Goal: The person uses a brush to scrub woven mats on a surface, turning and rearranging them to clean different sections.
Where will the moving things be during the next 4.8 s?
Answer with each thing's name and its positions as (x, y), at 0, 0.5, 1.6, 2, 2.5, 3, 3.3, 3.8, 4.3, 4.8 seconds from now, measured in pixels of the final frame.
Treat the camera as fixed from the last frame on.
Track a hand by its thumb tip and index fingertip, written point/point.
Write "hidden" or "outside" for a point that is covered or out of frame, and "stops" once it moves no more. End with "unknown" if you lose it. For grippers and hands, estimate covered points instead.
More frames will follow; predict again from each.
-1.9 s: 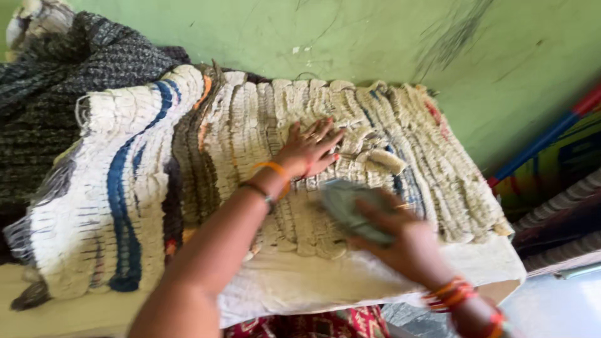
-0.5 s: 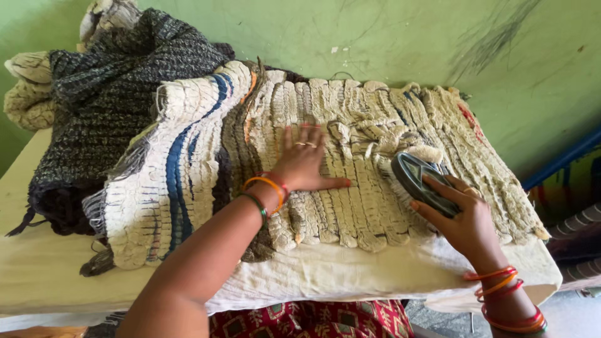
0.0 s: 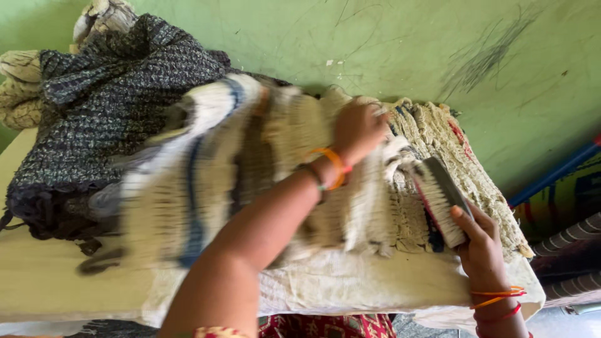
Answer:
grey oval scrub brush: (441, 201) (537, 178) (350, 108) (298, 184) (298, 169) (302, 133) (287, 142) (296, 134) (348, 98) (358, 99)
cream striped woven mat: (315, 174) (373, 187) (380, 179) (384, 182) (373, 187) (367, 180) (372, 183) stops
left hand: (391, 115)/(377, 127) (349, 140)/(329, 128) (297, 219)/(290, 198) (244, 201)/(234, 194) (253, 195)/(234, 184) (256, 158)/(243, 161) (258, 148)/(248, 154) (268, 160)/(251, 156) (267, 155)/(253, 155) (265, 154)/(252, 154)
right hand: (457, 209)/(447, 195) (542, 194)/(525, 182) (343, 128)/(350, 103) (327, 196)/(305, 170) (318, 178)/(300, 154) (312, 156)/(303, 120) (289, 156)/(301, 129) (300, 162)/(307, 126) (334, 120)/(355, 95) (343, 120)/(360, 97)

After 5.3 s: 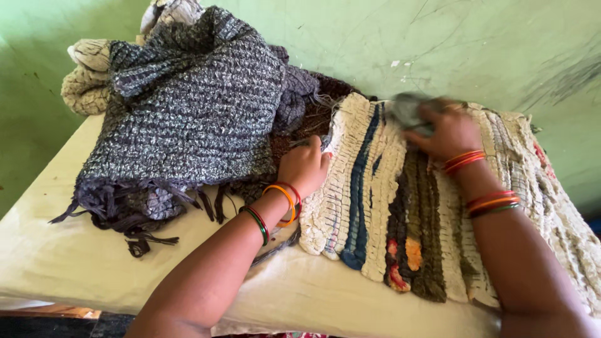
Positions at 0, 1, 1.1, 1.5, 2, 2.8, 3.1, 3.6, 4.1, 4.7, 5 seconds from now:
grey oval scrub brush: (411, 113) (442, 98) (407, 110) (373, 165) (488, 114) (520, 136) (382, 152) (534, 157) (589, 197) (557, 143) (446, 107)
cream striped woven mat: (443, 202) (396, 179) (369, 174) (401, 188) (380, 178) (355, 174) (351, 172) (339, 170) (354, 168) (356, 168) (356, 174)
left hand: (327, 151)/(315, 149) (249, 84)/(245, 60) (209, 54)/(202, 23) (359, 186)/(359, 135) (309, 151)/(293, 111) (341, 167)/(330, 134) (343, 166)/(331, 134) (351, 156)/(342, 127) (385, 160)/(385, 138) (385, 160)/(385, 137) (368, 140)/(354, 114)
right hand: (406, 136)/(421, 115) (428, 122)/(444, 91) (403, 147)/(405, 114) (359, 187)/(358, 160) (466, 128)/(494, 112) (496, 144)/(522, 138) (395, 175)/(404, 153) (504, 177)/(528, 165) (562, 208)/outside (535, 145)/(556, 145) (439, 124)/(452, 123)

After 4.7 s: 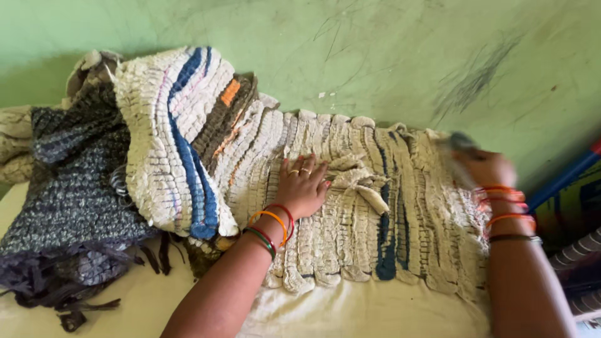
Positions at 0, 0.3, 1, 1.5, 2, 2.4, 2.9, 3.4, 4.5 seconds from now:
grey oval scrub brush: (464, 150) (372, 129) (366, 133) (465, 129) (347, 153) (342, 161) (453, 136) (383, 151) (403, 232)
left hand: (327, 182)/(325, 161) (308, 165)/(293, 143) (295, 168)/(284, 147) (296, 169)/(283, 148) (300, 142)/(299, 130) (308, 145)/(308, 140) (295, 168)/(284, 150) (292, 164)/(281, 145) (319, 186)/(318, 160)
right hand: (448, 154)/(464, 152) (369, 144)/(380, 142) (363, 153)/(374, 141) (434, 140)/(457, 134) (364, 134)/(349, 139) (352, 147)/(343, 153) (424, 148)/(448, 138) (381, 164)/(390, 153) (423, 250)/(427, 222)

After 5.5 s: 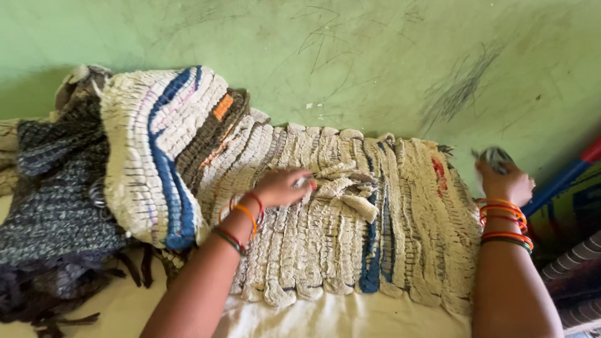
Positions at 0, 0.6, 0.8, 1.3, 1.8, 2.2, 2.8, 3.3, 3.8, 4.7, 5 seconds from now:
grey oval scrub brush: (496, 161) (479, 150) (422, 120) (418, 137) (318, 148) (390, 152) (374, 162) (450, 116) (395, 147) (292, 193) (343, 135)
cream striped woven mat: (286, 202) (286, 198) (290, 201) (292, 201) (293, 199) (295, 200) (291, 202) (320, 202) (367, 214) (368, 217) (367, 208)
left hand: (310, 183)/(307, 171) (296, 160)/(291, 142) (290, 157)/(278, 135) (271, 155)/(266, 154) (271, 157)/(268, 152) (288, 160)/(271, 150) (291, 163)/(268, 147) (202, 122)/(181, 87) (268, 181)/(257, 159) (238, 173)/(220, 166) (238, 213)/(228, 169)
right hand: (465, 160)/(490, 159) (456, 156)/(480, 154) (408, 137)/(419, 129) (404, 147)/(424, 140) (324, 158)/(332, 143) (394, 145)/(398, 145) (360, 194)/(384, 152) (441, 145)/(466, 108) (389, 165)/(390, 147) (315, 207)/(313, 186) (329, 157)/(337, 137)

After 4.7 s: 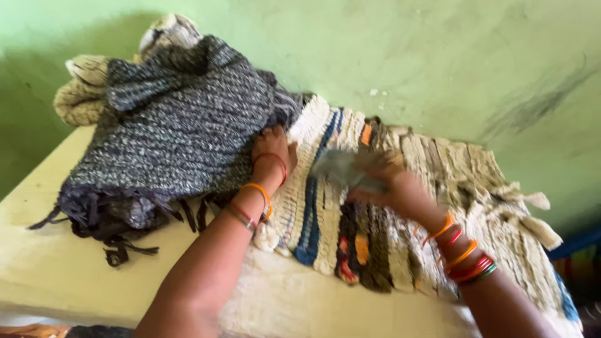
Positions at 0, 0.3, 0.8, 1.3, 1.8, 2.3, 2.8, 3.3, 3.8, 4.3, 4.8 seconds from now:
grey oval scrub brush: (347, 172) (411, 122) (372, 119) (363, 114) (350, 121) (374, 126) (364, 186) (388, 200) (443, 160) (431, 162) (351, 187)
cream striped woven mat: (418, 211) (420, 202) (414, 209) (409, 202) (409, 203) (412, 208) (411, 211) (416, 209) (419, 213) (424, 210) (359, 192)
left hand: (295, 143)/(278, 133) (290, 182)/(287, 137) (265, 174)/(285, 143) (275, 178)/(284, 144) (275, 177)/(283, 143) (276, 177)/(284, 143) (313, 194)/(321, 164) (378, 305)/(386, 260) (343, 222)/(334, 200) (302, 118)/(287, 106) (312, 164)/(313, 139)
right hand: (369, 190)/(369, 169) (391, 142)/(403, 123) (357, 140)/(368, 125) (350, 133)/(363, 115) (345, 144)/(350, 120) (370, 145)/(379, 129) (375, 205)/(378, 176) (410, 210)/(405, 185) (434, 177)/(450, 155) (420, 180)/(435, 153) (362, 210)/(358, 176)

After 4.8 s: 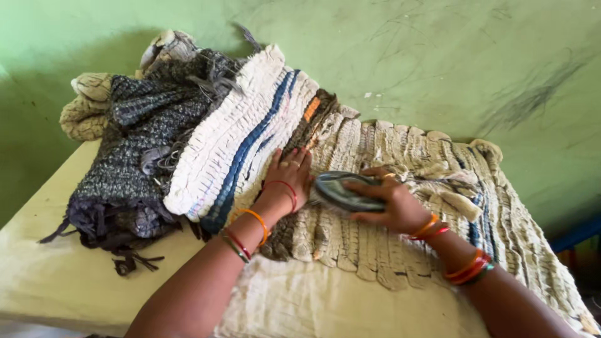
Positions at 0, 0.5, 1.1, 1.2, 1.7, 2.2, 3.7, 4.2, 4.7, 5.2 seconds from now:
grey oval scrub brush: (347, 192) (347, 153) (351, 170) (366, 169) (358, 209) (420, 192) (446, 165) (410, 153) (461, 141) (549, 153)
cream striped woven mat: (357, 197) (351, 195) (353, 197) (353, 195) (348, 196) (348, 196) (350, 196) (347, 196) stops
left hand: (309, 171)/(309, 147) (306, 175)/(296, 147) (306, 176)/(296, 149) (306, 175)/(297, 149) (307, 175)/(298, 148) (309, 176)/(300, 150) (386, 187)/(378, 177) (377, 176)/(364, 158) (378, 181)/(361, 162) (375, 175)/(361, 161)
right hand: (360, 214)/(354, 181) (354, 175)/(359, 152) (357, 187)/(363, 165) (371, 187)/(379, 163) (378, 226)/(368, 198) (433, 215)/(427, 191) (449, 187)/(472, 175) (412, 172)/(426, 149) (444, 155)/(460, 146) (515, 162)/(535, 165)

